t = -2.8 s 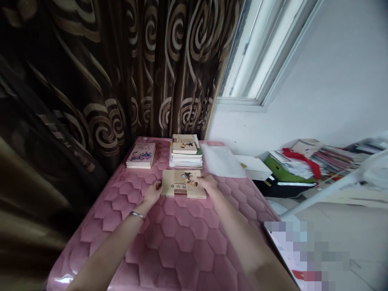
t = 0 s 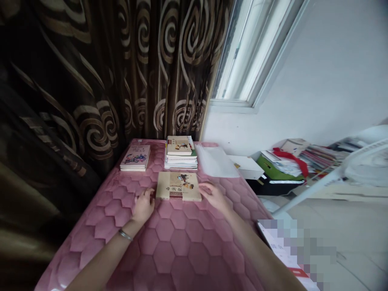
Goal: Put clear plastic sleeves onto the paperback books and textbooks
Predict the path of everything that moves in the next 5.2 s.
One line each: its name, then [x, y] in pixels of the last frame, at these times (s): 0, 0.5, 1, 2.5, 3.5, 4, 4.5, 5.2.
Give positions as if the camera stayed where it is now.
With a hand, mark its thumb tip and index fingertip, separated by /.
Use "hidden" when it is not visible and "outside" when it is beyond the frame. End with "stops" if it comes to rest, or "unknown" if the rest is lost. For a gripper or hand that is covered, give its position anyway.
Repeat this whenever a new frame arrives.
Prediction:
beige illustrated paperback book: [178, 186] [179, 187] [179, 193] [177, 194] [145, 159] [137, 154] stops
left hand: [152, 198]/[157, 193] [184, 214]/[187, 213] [164, 197]/[166, 194] [166, 203]/[163, 199] [134, 168]/[133, 167] [125, 159]/[124, 159] [123, 168]/[124, 166] [121, 167]/[123, 166]
right hand: [199, 188]/[197, 186] [185, 174]/[185, 175] [192, 191]/[195, 198] [190, 198]/[188, 202] [156, 166]/[156, 165] [143, 157]/[144, 159] [143, 159]/[142, 163] [146, 162]/[144, 166]

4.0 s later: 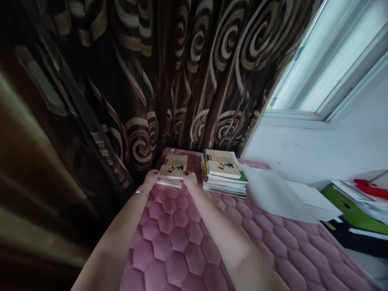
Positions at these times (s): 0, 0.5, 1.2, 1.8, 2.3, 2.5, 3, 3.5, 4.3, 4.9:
left hand: [162, 170]/[160, 169] [158, 179]/[160, 177] [156, 178]/[158, 177] [157, 178]/[158, 177] [153, 181]/[156, 176] [152, 180]/[156, 175] [156, 178]/[158, 177] [156, 178]/[155, 176] [205, 228]/[200, 211] [203, 225]/[200, 212]

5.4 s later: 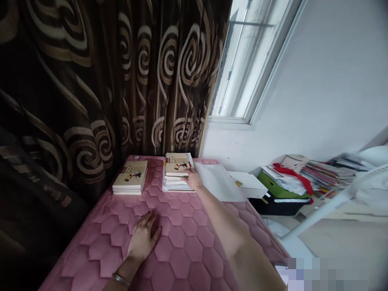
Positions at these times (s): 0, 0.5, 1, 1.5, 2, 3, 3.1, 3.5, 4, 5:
clear plastic book sleeve: [219, 182] [219, 182] [220, 182] [220, 186] [188, 247] [182, 244] [182, 241] [170, 241] [161, 245] [177, 252]
left hand: [159, 227]/[158, 215] [159, 227]/[158, 216] [159, 227]/[157, 215] [159, 227]/[157, 216] [149, 226]/[156, 222] [207, 268]/[203, 241] [199, 258]/[197, 239] [145, 255]/[152, 232] [144, 258]/[150, 241] [177, 260]/[174, 235]

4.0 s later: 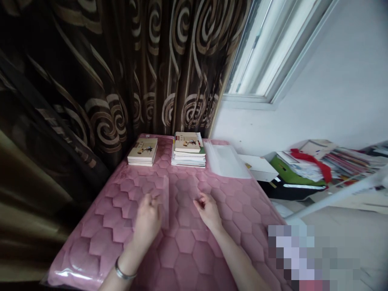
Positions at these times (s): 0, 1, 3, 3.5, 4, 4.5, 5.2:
beige illustrated paperback book: [187, 141] [187, 141] hidden [197, 205] [194, 208] stops
clear plastic book sleeve: [169, 202] [181, 208] [167, 202] [169, 208] [167, 209] [169, 205] [170, 205]
left hand: [155, 207]/[160, 198] [181, 213]/[179, 197] [179, 211]/[178, 197] [174, 210]/[177, 196] [168, 207]/[174, 197] [179, 217]/[178, 198] [180, 219]/[178, 199]
right hand: [196, 200]/[197, 193] [207, 210]/[202, 204] unknown

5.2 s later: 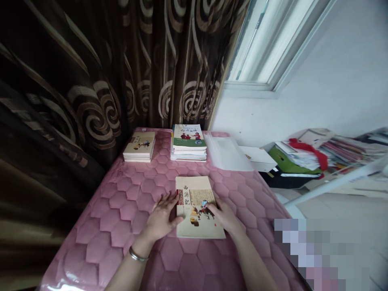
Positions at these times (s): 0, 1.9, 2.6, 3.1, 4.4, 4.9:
beige illustrated paperback book: [197, 206] [196, 206] [195, 211] [188, 226] [189, 227] [190, 221]
clear plastic book sleeve: [172, 206] [171, 206] [170, 206] [175, 199] [179, 194] [185, 188]
left hand: [182, 218]/[179, 196] [190, 218]/[181, 194] [186, 211]/[175, 196] [189, 210]/[181, 194] [192, 212]/[185, 194] [183, 195]/[183, 185]
right hand: [207, 203]/[205, 202] [208, 190]/[205, 192] unknown

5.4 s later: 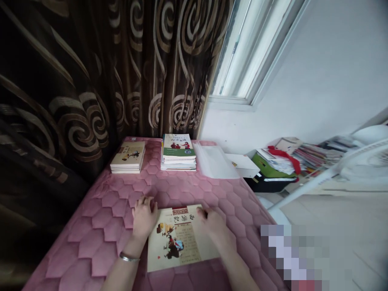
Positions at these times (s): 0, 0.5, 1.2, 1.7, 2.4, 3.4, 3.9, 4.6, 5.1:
beige illustrated paperback book: [181, 236] [182, 235] [182, 236] [182, 233] [184, 234] [182, 229] stops
clear plastic book sleeve: [173, 200] [176, 200] [176, 195] [174, 194] [177, 190] [177, 185] stops
left hand: [154, 203]/[154, 200] [154, 203]/[155, 200] [154, 198]/[152, 192] [155, 199]/[150, 193] [155, 198]/[155, 194] stops
right hand: [201, 209]/[201, 213] [168, 281]/[160, 239] [168, 274]/[160, 249] [169, 254]/[170, 257] [170, 208]/[165, 203] [176, 205]/[172, 197] [195, 194]/[199, 187] [196, 196]/[202, 188] [195, 196]/[202, 185]

